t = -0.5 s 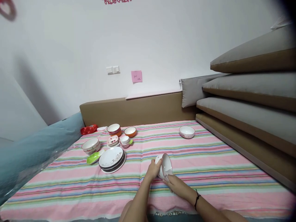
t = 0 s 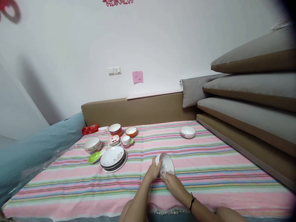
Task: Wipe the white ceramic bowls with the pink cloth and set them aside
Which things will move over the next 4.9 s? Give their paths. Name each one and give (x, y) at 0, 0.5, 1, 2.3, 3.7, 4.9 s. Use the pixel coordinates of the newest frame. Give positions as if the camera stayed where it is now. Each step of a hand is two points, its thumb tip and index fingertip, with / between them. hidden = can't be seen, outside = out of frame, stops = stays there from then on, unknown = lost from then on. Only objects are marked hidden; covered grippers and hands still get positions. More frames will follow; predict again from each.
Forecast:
pink cloth: (165, 176) (166, 172) (169, 170) (162, 175) hidden (163, 179)
left hand: (162, 160)/(157, 156) (164, 162)/(158, 155) (163, 163)/(156, 155) (160, 159)/(160, 160) stops

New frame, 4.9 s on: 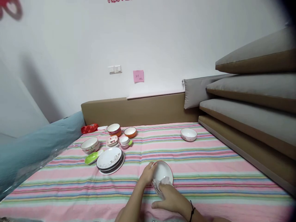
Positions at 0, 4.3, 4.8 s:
right hand: (151, 205)/(153, 188) (159, 190)/(157, 186) (157, 193)/(158, 185)

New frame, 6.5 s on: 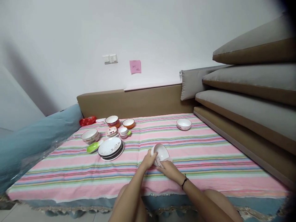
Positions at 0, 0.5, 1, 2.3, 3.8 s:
white ceramic bowl: (160, 154) (162, 153) hidden (155, 145) hidden
pink cloth: (162, 162) (165, 160) (170, 156) (177, 161) (178, 159)
right hand: (157, 167)/(157, 166) (157, 173)/(159, 160) (170, 151)/(168, 149) (187, 164)/(181, 159) unknown

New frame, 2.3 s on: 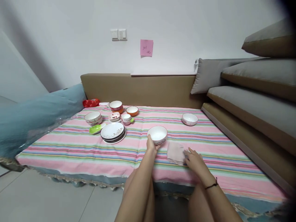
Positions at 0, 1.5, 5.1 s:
white ceramic bowl: (93, 117) (93, 117) (125, 132)
left hand: (150, 134)/(153, 134) (173, 148)/(171, 144) (120, 148)/(124, 146)

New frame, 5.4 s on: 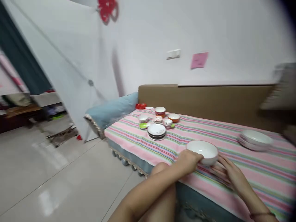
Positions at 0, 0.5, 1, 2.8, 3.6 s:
pink cloth: (219, 173) (219, 173) (227, 171) hidden (209, 156)
white ceramic bowl: (202, 152) (206, 157) (204, 152) (209, 157) (208, 161)
left hand: (198, 161)/(200, 162) (202, 164)/(203, 167) (203, 156)/(203, 151) (205, 154)/(205, 144) (201, 159)/(208, 149)
right hand: (218, 157)/(215, 153) (250, 175)/(246, 176) (230, 165)/(232, 168) unknown

